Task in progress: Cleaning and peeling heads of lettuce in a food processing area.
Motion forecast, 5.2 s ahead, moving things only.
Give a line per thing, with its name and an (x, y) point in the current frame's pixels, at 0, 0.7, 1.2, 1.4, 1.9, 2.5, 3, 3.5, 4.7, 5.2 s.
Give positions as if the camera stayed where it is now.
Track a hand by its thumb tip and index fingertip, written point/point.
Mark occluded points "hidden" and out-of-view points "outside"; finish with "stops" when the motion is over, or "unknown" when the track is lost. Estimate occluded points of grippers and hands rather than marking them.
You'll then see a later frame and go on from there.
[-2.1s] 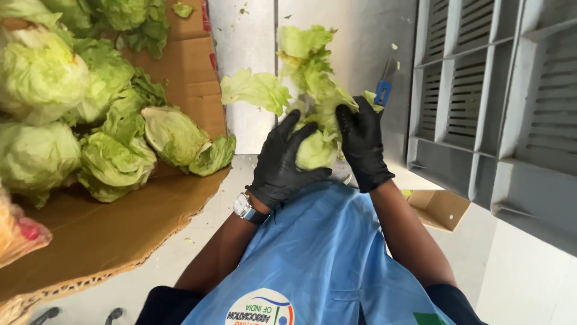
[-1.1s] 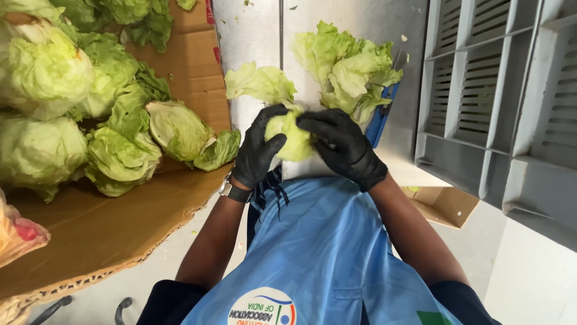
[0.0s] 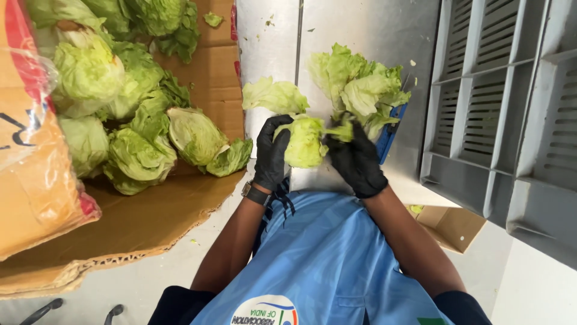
peeled lettuce head: (303, 142) (302, 138) (304, 132) (301, 128) (303, 148) (313, 150) (315, 151) (311, 151) (322, 158) (328, 164)
left hand: (288, 133)/(290, 122) (282, 125)/(287, 118) (282, 118)/(287, 113) (273, 113)/(283, 111) (273, 128)/(295, 118) (280, 125)/(320, 121) (281, 129)/(313, 122) (272, 123)/(311, 115) (297, 129)/(332, 127) (306, 134)/(332, 131)
right hand: (356, 125)/(346, 116) (312, 153)/(317, 138) (323, 167)/(325, 157) (340, 187)/(339, 172) (344, 165)/(345, 134) (336, 175)/(336, 154) (344, 165)/(344, 154) (378, 162)/(375, 143) (344, 183)/(347, 158) (351, 180)/(357, 165)

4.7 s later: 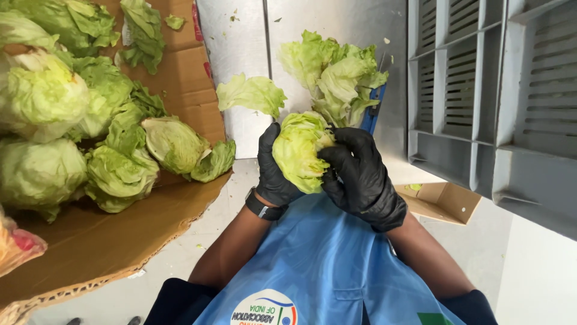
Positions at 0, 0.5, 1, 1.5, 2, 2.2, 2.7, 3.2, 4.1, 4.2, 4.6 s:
peeled lettuce head: (302, 152) (309, 156) (306, 149) (303, 146) (302, 145) (307, 146) (308, 145) (313, 151) (302, 160) (306, 161) (307, 165)
left hand: (272, 125)/(309, 117) (284, 128)/(310, 121) (270, 124)/(301, 114) (268, 121)/(306, 112) (267, 121)/(304, 110) (269, 122)/(304, 112) (266, 128)/(292, 111) (284, 139)/(297, 116) (262, 125)/(299, 114) (263, 132)/(301, 117) (292, 160)/(300, 80)
right hand: (328, 174)/(326, 149) (333, 170)/(337, 155) (343, 164)/(342, 146) (335, 171)/(330, 147) (335, 159)/(335, 146) (342, 158)/(347, 142) (343, 162)/(348, 141) (341, 169)/(347, 156) (348, 149)/(348, 130) (355, 147)/(354, 121) (330, 169)/(333, 135)

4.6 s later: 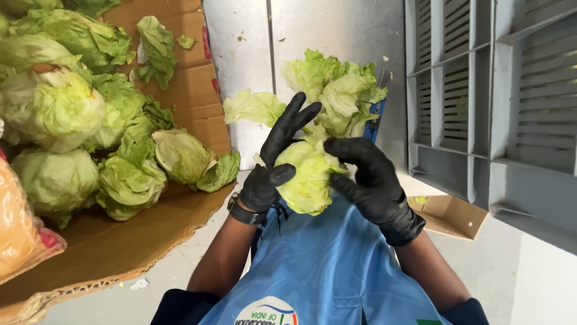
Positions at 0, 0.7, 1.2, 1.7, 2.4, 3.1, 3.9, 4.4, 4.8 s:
peeled lettuce head: (307, 176) (317, 176) (337, 168) (321, 149) (310, 146) (310, 154) (291, 191) (253, 160) (268, 151)
left hand: (292, 171)/(301, 95) (299, 159)/(321, 109) (303, 145)/(337, 125) (330, 176)/(315, 111) (269, 136)/(293, 120) (293, 153)/(283, 127) (245, 180)/(285, 156) (207, 161)/(246, 134) (225, 151)/(255, 127)
right hand: (330, 180)/(332, 147) (365, 153)/(357, 151) (415, 174)/(394, 166) (364, 156)/(368, 129) (394, 120)/(400, 109) (341, 158)/(344, 138) (351, 140)/(345, 127) (278, 188)/(272, 133) (299, 185)/(305, 172)

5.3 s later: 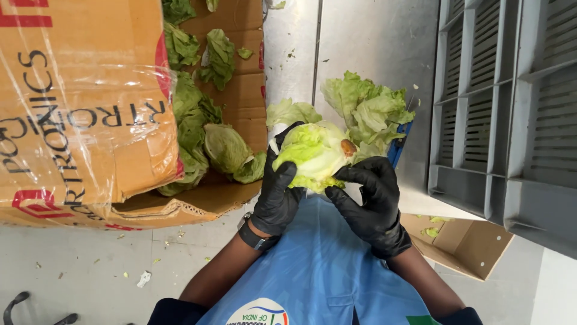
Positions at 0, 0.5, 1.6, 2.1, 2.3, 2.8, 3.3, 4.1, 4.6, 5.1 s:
peeled lettuce head: (313, 156) (296, 164) (280, 134) (297, 140) (298, 143) (302, 154) (304, 157) stops
left hand: (293, 166)/(288, 128) (281, 168)/(276, 135) (256, 140)/(257, 122) (260, 142)/(279, 126) (271, 148)/(272, 136) (286, 159)/(282, 151) (292, 162)/(287, 153) (284, 160)/(288, 146) (294, 166)/(286, 153) (282, 157)/(296, 142)
right hand: (331, 190)/(341, 174) (321, 195)/(330, 175) (351, 170)/(356, 166) (349, 163)/(355, 147) (332, 175)/(337, 148) (342, 175)/(345, 168) (332, 177)/(338, 160) (346, 169)/(350, 159) (340, 173)/(342, 160) (348, 172)/(346, 163)

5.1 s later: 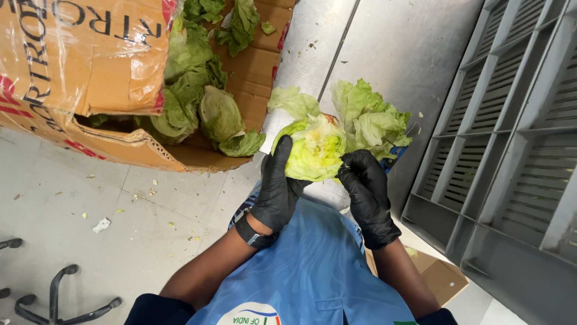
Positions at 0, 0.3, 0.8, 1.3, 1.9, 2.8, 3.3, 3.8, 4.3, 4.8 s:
peeled lettuce head: (310, 148) (311, 147) (288, 99) (288, 56) (322, 17) stops
bunch of loose lettuce leaves: (371, 118) (371, 118) (371, 118) (371, 118) (342, 122) (331, 148) (332, 153) (321, 147) (325, 142) (326, 166)
large pale lettuce leaf: (293, 101) (293, 101) (293, 101) (293, 101) (306, 99) (308, 128) hidden hidden hidden hidden
left hand: (284, 142)/(301, 132) (283, 138)/(305, 129) (262, 95)/(277, 86) (285, 69)/(272, 63) (307, 89)/(284, 64) (318, 130)/(306, 103) (324, 156)/(304, 117) (310, 147)/(299, 123) (319, 154)/(311, 140) (316, 155)/(307, 143)
right hand: (342, 175)/(343, 165) (350, 172)/(349, 160) (350, 155)/(354, 149) (371, 138)/(383, 122) (320, 128)/(333, 102) (318, 165)/(358, 130) (333, 192)/(365, 150) (303, 192)/(340, 134) (302, 170)/(313, 132) (326, 186)/(328, 167)

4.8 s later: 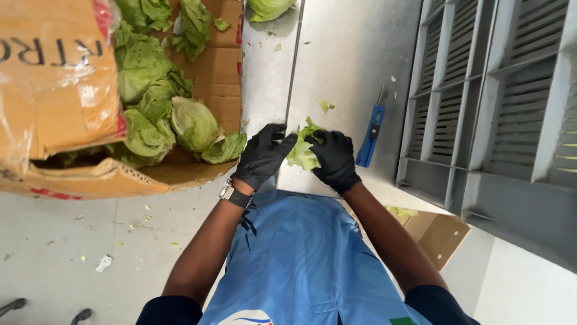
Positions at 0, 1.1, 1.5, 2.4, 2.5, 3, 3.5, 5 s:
blue utility knife: (371, 135) (371, 135) (371, 135) (371, 135) (371, 135) (371, 135) (371, 118) (327, 161)
left hand: (293, 139)/(282, 129) (334, 119)/(336, 107) (307, 122)/(307, 115) (280, 132)/(278, 128) (286, 137)/(284, 132) (274, 145)/(276, 139) (294, 156)/(277, 136) (297, 160)/(266, 139)
right hand: (313, 167)/(309, 147) (445, 224)/(472, 231) (451, 232)/(457, 229) (352, 197)/(350, 187) (383, 221)/(387, 213) (370, 212)/(374, 211) (363, 121)/(376, 103) (322, 151)/(330, 124)

